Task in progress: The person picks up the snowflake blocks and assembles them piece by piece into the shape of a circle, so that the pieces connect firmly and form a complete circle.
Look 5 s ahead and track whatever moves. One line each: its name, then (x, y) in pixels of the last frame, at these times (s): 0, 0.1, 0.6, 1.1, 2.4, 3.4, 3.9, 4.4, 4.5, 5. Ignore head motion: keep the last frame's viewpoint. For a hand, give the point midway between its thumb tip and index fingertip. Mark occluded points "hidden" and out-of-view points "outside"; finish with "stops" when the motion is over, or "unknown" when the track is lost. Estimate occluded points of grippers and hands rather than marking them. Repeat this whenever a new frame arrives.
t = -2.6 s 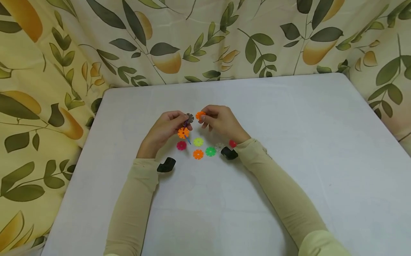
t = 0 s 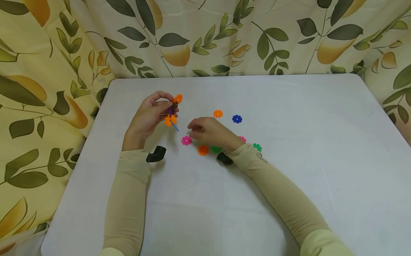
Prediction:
chain of snowflake blocks: (172, 114) (171, 113) (175, 117) (178, 119) (191, 127) (194, 135) stops
orange snowflake block: (178, 99) (178, 99) (184, 103) (186, 104) (200, 114) (199, 121) (196, 119) stops
pink snowflake block: (186, 141) (186, 141) (188, 142) (196, 131) (207, 111) (205, 115) (200, 112) stops
left hand: (180, 101) (180, 102) (186, 103) (192, 105) (206, 116) (210, 117) (205, 114) stops
right hand: (198, 132) (196, 135) (196, 143) (203, 130) (213, 109) (211, 111) (224, 104) (240, 101) (243, 102) (244, 116)

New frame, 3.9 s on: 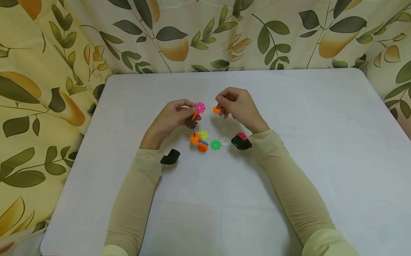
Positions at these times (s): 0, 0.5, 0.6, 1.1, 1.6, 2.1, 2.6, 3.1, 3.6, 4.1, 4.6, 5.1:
pink snowflake block: (200, 108) (198, 107) (197, 107) (198, 107) (199, 108) (200, 109) (203, 111) (205, 112) (204, 112) (205, 113) (204, 114) (204, 117)
dark blue snowflake block: (237, 115) (237, 115) (237, 115) (236, 115) (238, 114) (234, 108) (224, 105) (214, 109) (213, 110) stops
left hand: (204, 110) (202, 110) (202, 110) (203, 110) (203, 111) (205, 112) (208, 113) (210, 115) stops
right hand: (224, 100) (240, 97) (243, 98) (245, 112) (246, 114) (241, 109) (230, 107) (221, 113) (219, 114) stops

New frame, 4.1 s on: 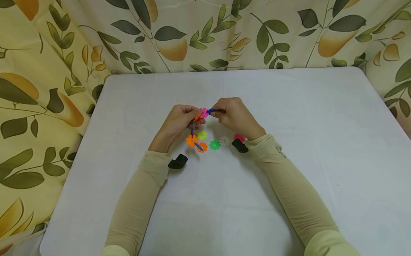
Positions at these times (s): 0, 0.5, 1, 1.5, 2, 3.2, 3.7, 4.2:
chain of snowflake blocks: (193, 132) (194, 133) (195, 133) (183, 125) (182, 124) (180, 125) (183, 127) (185, 129)
orange snowflake block: (198, 118) (198, 119) (197, 122) (185, 114) (182, 112) (181, 113) (185, 116) (188, 120)
pink snowflake block: (204, 113) (203, 114) (203, 117) (189, 108) (186, 105) (186, 107) (190, 111) (194, 115)
dark blue snowflake block: (211, 111) (210, 111) (209, 111) (194, 101) (191, 99) (191, 101) (195, 105) (200, 109)
orange snowflake block: (217, 110) (217, 110) (217, 110) (217, 110) (217, 110) (216, 110) (219, 113) (233, 109)
left hand: (210, 114) (211, 115) (211, 113) (197, 103) (194, 98) (197, 99) (201, 103) (206, 107)
right hand: (218, 114) (217, 114) (216, 115) (215, 117) (208, 134) (222, 112) (227, 114) (240, 108)

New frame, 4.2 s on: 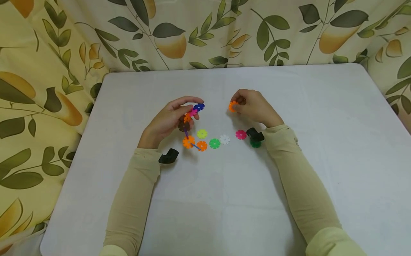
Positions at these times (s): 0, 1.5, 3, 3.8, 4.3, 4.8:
chain of snowflake blocks: (184, 127) (193, 131) (195, 131) (192, 135) (179, 130) (180, 133)
orange snowflake block: (187, 118) (196, 123) (197, 122) (194, 128) (178, 122) (179, 126)
pink snowflake block: (193, 113) (202, 116) (201, 115) (195, 120) (178, 113) (179, 118)
dark blue snowflake block: (199, 107) (207, 109) (206, 108) (201, 113) (183, 106) (182, 110)
orange snowflake block: (233, 107) (216, 104) (213, 103) (206, 108) (190, 99) (188, 103)
left hand: (205, 105) (213, 110) (213, 108) (212, 108) (194, 100) (192, 106)
right hand: (240, 106) (224, 103) (221, 102) (215, 105) (211, 126) (211, 134)

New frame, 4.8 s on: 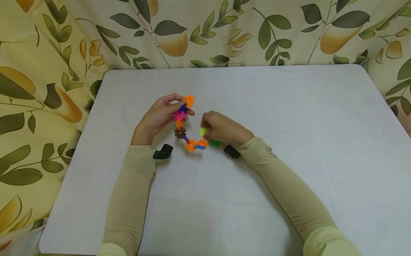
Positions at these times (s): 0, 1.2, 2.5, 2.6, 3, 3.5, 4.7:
chain of snowflake blocks: (180, 132) (188, 138) (187, 138) (188, 139) (187, 139) (176, 137) (180, 142)
orange snowflake block: (180, 124) (187, 135) (187, 135) (188, 136) (187, 137) (176, 136) (180, 141)
pink snowflake block: (180, 116) (186, 127) (188, 127) (189, 128) (186, 129) (176, 128) (179, 133)
dark blue snowflake block: (183, 108) (191, 120) (192, 121) (193, 122) (191, 122) (181, 121) (183, 128)
orange snowflake block: (189, 101) (198, 115) (199, 116) (200, 116) (197, 117) (186, 116) (190, 123)
yellow snowflake block: (203, 132) (208, 114) (205, 116) (206, 116) (204, 115) (193, 116) (196, 118)
light green snowflake block: (215, 143) (215, 143) (215, 143) (215, 143) (215, 143) (215, 143) (216, 135)
left hand: (193, 104) (204, 116) (206, 117) (207, 116) (204, 117) (194, 115) (201, 120)
right hand: (211, 133) (216, 116) (215, 118) (215, 118) (213, 117) (213, 126) (224, 135)

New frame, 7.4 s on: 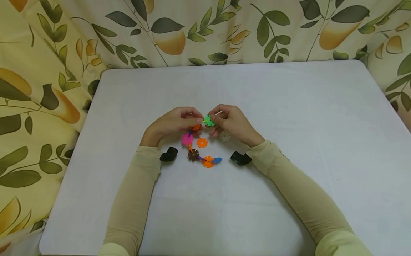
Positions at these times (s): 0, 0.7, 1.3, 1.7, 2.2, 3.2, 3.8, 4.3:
chain of snowflake blocks: (189, 146) (173, 146) (172, 147) (179, 147) (189, 148) (194, 150) stops
orange snowflake block: (191, 149) (174, 149) (174, 149) (180, 151) (192, 153) (200, 156) stops
pink snowflake block: (187, 140) (171, 141) (170, 142) (177, 145) (188, 147) (194, 150) stops
dark blue snowflake block: (191, 132) (173, 133) (172, 134) (179, 137) (187, 139) (192, 142) stops
orange snowflake block: (196, 127) (178, 128) (176, 128) (182, 129) (188, 131) (191, 133) stops
yellow snowflake block: (203, 123) (184, 123) (181, 123) (187, 124) (193, 125) (196, 126) (197, 127) (194, 129)
light green snowflake block: (209, 121) (190, 119) (188, 119) (194, 120) (200, 120) (202, 121) (202, 123) (200, 124)
orange snowflake block: (202, 143) (202, 143) (203, 142) (210, 131) (211, 118) (210, 120) (209, 121) (207, 122)
left hand: (209, 122) (195, 121) (194, 121) (200, 122) (205, 121) stops
right hand: (216, 118) (210, 138) (210, 144) (217, 132) (218, 122) (217, 122) (216, 124) (221, 122)

